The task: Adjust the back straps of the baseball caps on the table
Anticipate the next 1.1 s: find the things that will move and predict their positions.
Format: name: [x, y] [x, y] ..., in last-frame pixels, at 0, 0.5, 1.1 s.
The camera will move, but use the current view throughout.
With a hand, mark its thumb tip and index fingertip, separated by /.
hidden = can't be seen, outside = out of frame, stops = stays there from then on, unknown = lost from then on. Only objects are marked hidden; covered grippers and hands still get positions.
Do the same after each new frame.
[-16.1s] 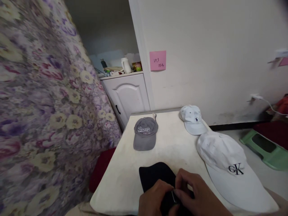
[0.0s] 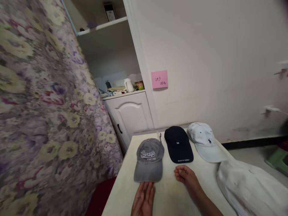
left hand: [143, 193]/[142, 182] [142, 170]/[141, 163] [142, 174]/[141, 166]
right hand: [177, 166]/[177, 169] [174, 165]/[174, 169] [163, 193]/[153, 179]

